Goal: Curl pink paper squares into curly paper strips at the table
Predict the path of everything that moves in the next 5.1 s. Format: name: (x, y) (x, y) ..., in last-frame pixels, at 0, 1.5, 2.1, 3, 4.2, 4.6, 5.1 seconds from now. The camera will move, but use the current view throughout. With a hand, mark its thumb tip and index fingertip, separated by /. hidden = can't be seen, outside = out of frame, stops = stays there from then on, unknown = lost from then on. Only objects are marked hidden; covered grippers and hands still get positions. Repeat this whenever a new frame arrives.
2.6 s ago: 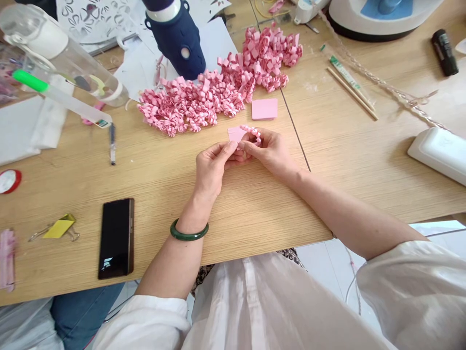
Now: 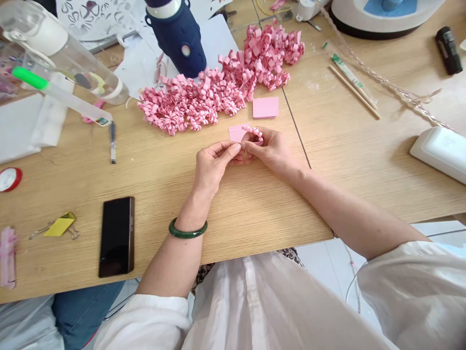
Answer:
left hand: (243, 144)/(241, 146) (242, 142)/(239, 147) (235, 138)/(237, 145) (237, 141)/(236, 147) (236, 141)/(238, 145) (237, 143)/(238, 145) (237, 145)/(237, 147)

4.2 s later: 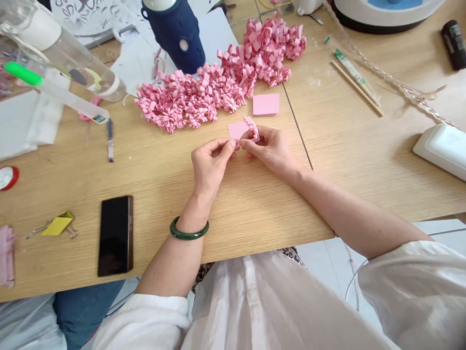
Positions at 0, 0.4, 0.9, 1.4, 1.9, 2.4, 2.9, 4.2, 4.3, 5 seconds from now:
curly pink paper strip: (250, 129) (250, 131) (249, 131) (248, 134) (251, 131) (251, 130) (252, 132) (238, 151) (239, 153) (242, 158)
left hand: (235, 139)/(238, 143) (237, 141)/(238, 143) (236, 143)/(237, 145) (233, 149)/(236, 148) (235, 139)/(240, 141) (240, 144)/(240, 145) (240, 144)/(236, 148) (228, 136)/(226, 140) (228, 135)/(226, 141) (239, 145)/(238, 146)
right hand: (238, 141)/(242, 144) (238, 141)/(243, 145) (237, 144)/(242, 146) (235, 146)/(241, 149) (240, 140)/(245, 145) (241, 140)/(243, 145) (239, 143)/(241, 146) (236, 136)/(234, 147) (241, 129)/(240, 139) (239, 142)/(240, 145)

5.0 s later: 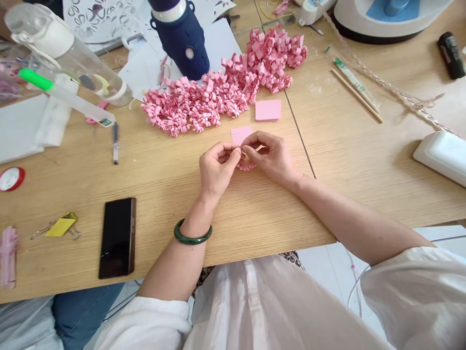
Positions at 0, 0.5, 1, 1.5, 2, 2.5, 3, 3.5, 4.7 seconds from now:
curly pink paper strip: (245, 162) (243, 152) (244, 159) (241, 160) (243, 163) (242, 163) (236, 158) (232, 149) (239, 140)
left hand: (242, 149)/(241, 150) (255, 157)/(248, 146) (245, 144)/(243, 149) (243, 143)/(239, 153) (246, 145)/(243, 151) (244, 145)/(241, 152) (234, 138)/(233, 146) (227, 137)/(230, 144) (226, 139)/(227, 142)
right hand: (242, 147)/(243, 150) (247, 142)/(249, 144) (241, 144)/(248, 149) (242, 146)/(242, 149) (243, 147)/(247, 149) (246, 149)/(247, 156) (254, 148)/(235, 143) (232, 154)/(235, 145) (243, 136)/(243, 135)

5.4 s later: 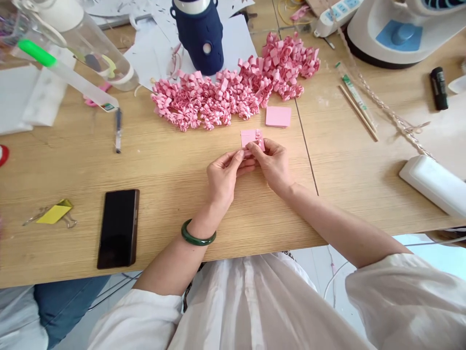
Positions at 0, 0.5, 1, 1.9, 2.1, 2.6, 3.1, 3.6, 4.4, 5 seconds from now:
left hand: (246, 149)/(247, 150) (242, 148)/(244, 149) (241, 150)/(245, 154) (245, 153)/(244, 156) (243, 156)/(242, 160) (240, 160)/(242, 163) (240, 158)/(244, 156) (247, 153)/(244, 156) (248, 154)/(245, 161) (248, 155)/(241, 162)
right hand: (247, 142)/(251, 153) (242, 143)/(247, 152) (243, 144)/(246, 152) (244, 147)/(248, 154) (241, 151)/(247, 158) (241, 155)/(247, 160) (244, 148)/(247, 155) (244, 147)/(249, 155) (249, 144)/(247, 154) (248, 145)/(245, 154)

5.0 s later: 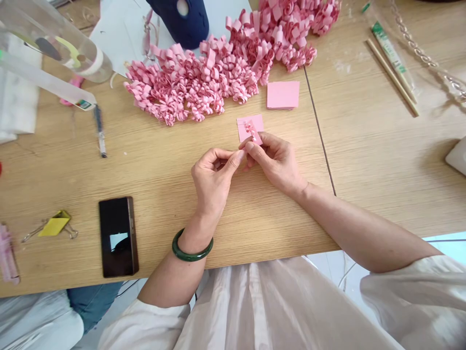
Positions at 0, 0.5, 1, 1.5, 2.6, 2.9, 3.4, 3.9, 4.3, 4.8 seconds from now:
curly pink paper strip: (250, 134) (249, 136) (252, 137) (254, 137) (250, 148) (245, 149) (241, 158) (245, 154) (243, 154) (255, 138)
left hand: (245, 150)/(238, 160) (247, 150)/(235, 162) (248, 151)/(236, 162) (250, 156)/(234, 145) (245, 168)/(237, 153) (245, 169)/(239, 149) (252, 182)/(245, 155) (246, 172)/(236, 146) (238, 168)/(236, 143) (230, 141)/(239, 155)
right hand: (242, 140)/(243, 150) (243, 142)/(242, 154) (244, 143)/(242, 156) (245, 146)/(242, 162) (241, 163)/(241, 180) (242, 161)/(237, 178) (239, 165)/(240, 185) (243, 174)/(231, 178) (240, 158)/(230, 173) (250, 143)/(230, 153)

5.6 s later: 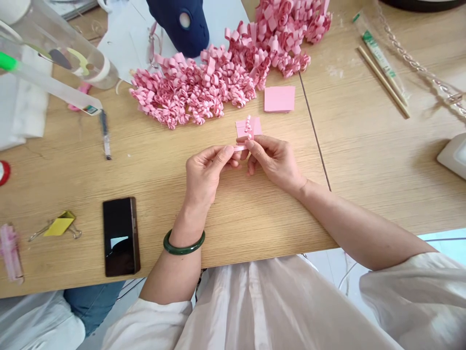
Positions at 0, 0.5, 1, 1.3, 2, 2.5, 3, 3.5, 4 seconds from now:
curly pink paper strip: (247, 136) (246, 138) (242, 142) (243, 140) (243, 139) (243, 140) (240, 144) stops
left hand: (234, 146)/(238, 150) (236, 148)/(238, 153) (246, 156)/(243, 159) (243, 155)/(241, 153) (240, 149)/(241, 154) (241, 149)/(241, 155) (245, 152)/(234, 164) (247, 153)/(231, 165) (246, 154)/(230, 163)
right hand: (245, 139)/(236, 147) (246, 135)/(244, 150) (247, 138)/(247, 154) (250, 135)/(249, 154) (247, 136)/(246, 153) (246, 136)/(246, 153) (243, 141)/(248, 160) (241, 146)/(244, 163) (241, 155)/(242, 162)

